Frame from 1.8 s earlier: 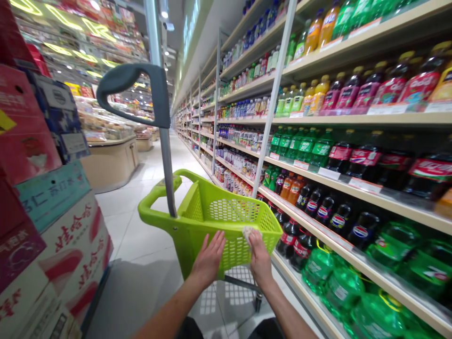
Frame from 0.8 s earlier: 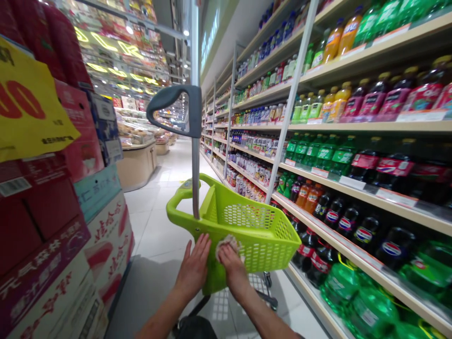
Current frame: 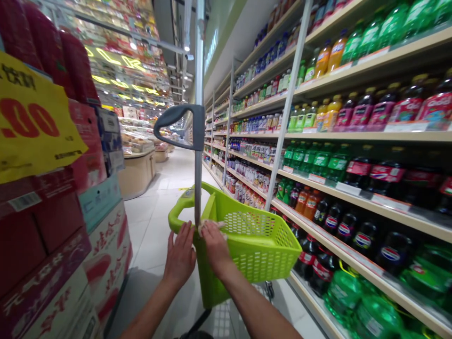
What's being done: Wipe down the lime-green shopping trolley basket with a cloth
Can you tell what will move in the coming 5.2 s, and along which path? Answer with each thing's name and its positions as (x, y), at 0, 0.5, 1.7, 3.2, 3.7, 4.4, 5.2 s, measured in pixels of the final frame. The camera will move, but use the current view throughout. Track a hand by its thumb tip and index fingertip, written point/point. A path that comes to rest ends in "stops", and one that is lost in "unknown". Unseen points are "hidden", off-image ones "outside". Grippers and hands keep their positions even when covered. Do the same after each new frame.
lime-green shopping trolley: (235, 239) (237, 236) (245, 236) (244, 221) (241, 225) stops
crumpled off-white cloth: (210, 227) (227, 231) (225, 172) (250, 221) (271, 218) (262, 215) (266, 212)
left hand: (190, 247)/(195, 226) (197, 242)/(197, 220) (203, 237)/(208, 219) (234, 236)/(231, 224) (237, 221)/(232, 209) (236, 230)/(236, 213) (232, 232)/(234, 214)
right hand: (207, 235)/(200, 224) (223, 245)/(216, 232) (223, 188)/(213, 178) (252, 231)/(242, 221) (280, 228)/(270, 219) (257, 227)/(246, 214) (263, 220)/(254, 211)

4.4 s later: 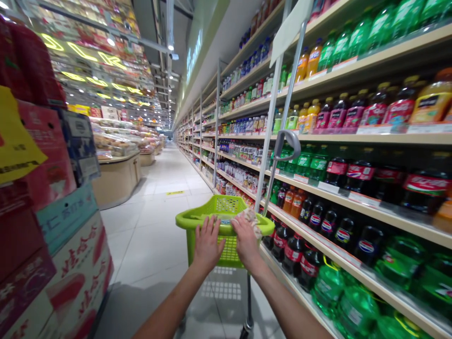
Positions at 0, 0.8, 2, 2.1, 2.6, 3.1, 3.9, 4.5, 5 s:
lime-green shopping trolley: (225, 232) (224, 231) (226, 229) (223, 227) (224, 227) (228, 226) (232, 226) stops
crumpled off-white cloth: (248, 220) (251, 217) (217, 213) (243, 219) (240, 220) (241, 217) (213, 210) (243, 219) (232, 214)
left hand: (221, 238)/(221, 220) (217, 240)/(219, 221) (218, 218)/(220, 212) (243, 225)/(246, 219) (242, 226)/(245, 220) (241, 225)/(245, 220) (213, 215)/(218, 209) (237, 227)/(245, 221) (233, 223)/(239, 216)
right hand: (242, 233)/(231, 221) (248, 226)/(240, 216) (268, 224)/(265, 216) (266, 225)/(264, 216) (264, 229)/(263, 217) (263, 230)/(258, 226) (261, 226)/(257, 226) (263, 225)/(260, 216) (267, 224)/(264, 215)

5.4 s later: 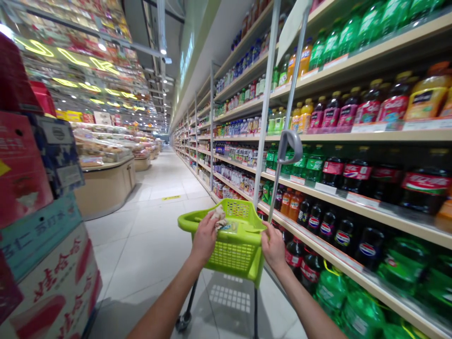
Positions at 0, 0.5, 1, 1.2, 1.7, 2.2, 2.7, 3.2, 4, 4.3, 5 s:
crumpled off-white cloth: (218, 218) (212, 216) (215, 215) (255, 230) (244, 225) (246, 225) (239, 224) (253, 228) (206, 217) (239, 226) (228, 219)
left hand: (215, 226)/(221, 220) (211, 223)/(218, 215) (216, 225)/(221, 217) (251, 239)/(256, 231) (238, 236)/(244, 229) (246, 238)/(253, 230) (236, 236)/(242, 228) (248, 239)/(254, 230) (207, 224)/(211, 216) (248, 241)/(254, 234) (222, 225)/(230, 218)

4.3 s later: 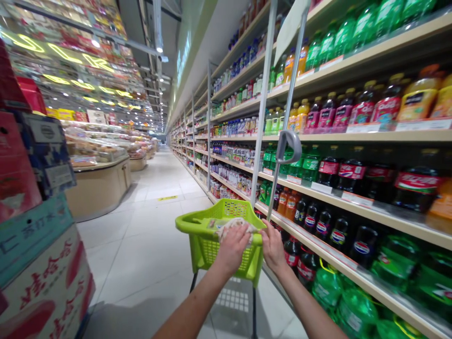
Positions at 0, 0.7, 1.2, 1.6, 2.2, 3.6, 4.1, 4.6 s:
lime-green shopping trolley: (224, 236) (226, 238) (225, 238) (224, 237) (224, 235) (222, 240) (221, 239) (219, 248)
crumpled off-white cloth: (235, 226) (224, 219) (210, 215) (233, 220) (217, 225) (237, 234) (249, 241) (265, 238)
left hand: (245, 241)/(250, 235) (218, 226)/(226, 218) (211, 221)/(216, 216) (232, 228)/(238, 221) (203, 235)/(201, 223) (226, 257)/(219, 235) (242, 256)/(239, 241) (235, 259)/(229, 241)
right hand: (264, 232)/(261, 220) (263, 233)/(261, 222) (263, 232)/(260, 220) (264, 232)/(262, 220) (215, 238)/(215, 227) (242, 251)/(234, 242) (252, 256)/(244, 243) (258, 256)/(250, 245)

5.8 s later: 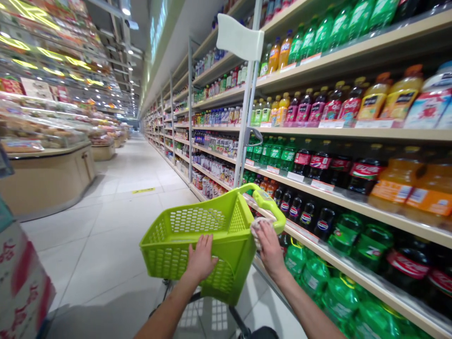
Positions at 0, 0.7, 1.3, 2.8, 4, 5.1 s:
crumpled off-white cloth: (260, 227) (252, 259) (246, 223) (210, 239) (165, 248) (191, 252)
left hand: (214, 258)/(211, 235) (214, 260)/(214, 235) (194, 264)/(197, 240) (202, 250)/(209, 238) (158, 264)/(167, 250) (179, 271)/(191, 258)
right hand: (264, 240)/(256, 229) (259, 269)/(246, 257) (249, 234)/(240, 225) (241, 236)/(236, 222) (235, 242)/(232, 230) (236, 243)/(232, 230)

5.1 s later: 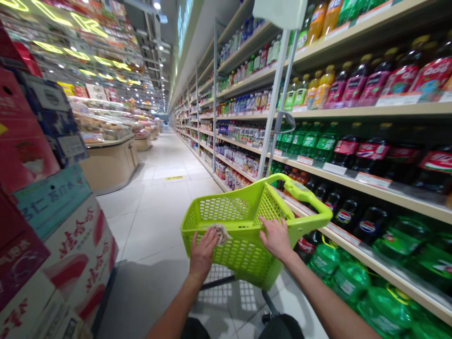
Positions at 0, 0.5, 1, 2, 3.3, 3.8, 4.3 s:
crumpled off-white cloth: (219, 234) (239, 243) (253, 252) (289, 243) (275, 217) stops
left hand: (209, 248)/(219, 239) (234, 252)/(242, 247) (256, 258)/(260, 254) (293, 255)/(297, 252) (232, 239)/(233, 223) (236, 242)/(236, 224) (234, 244)/(236, 224)
right hand: (263, 231)/(259, 218) (272, 225)/(267, 213) (290, 221)/(284, 211) (315, 211)/(307, 201) (285, 223)/(277, 215) (280, 222)/(272, 215) (281, 223)/(273, 215)

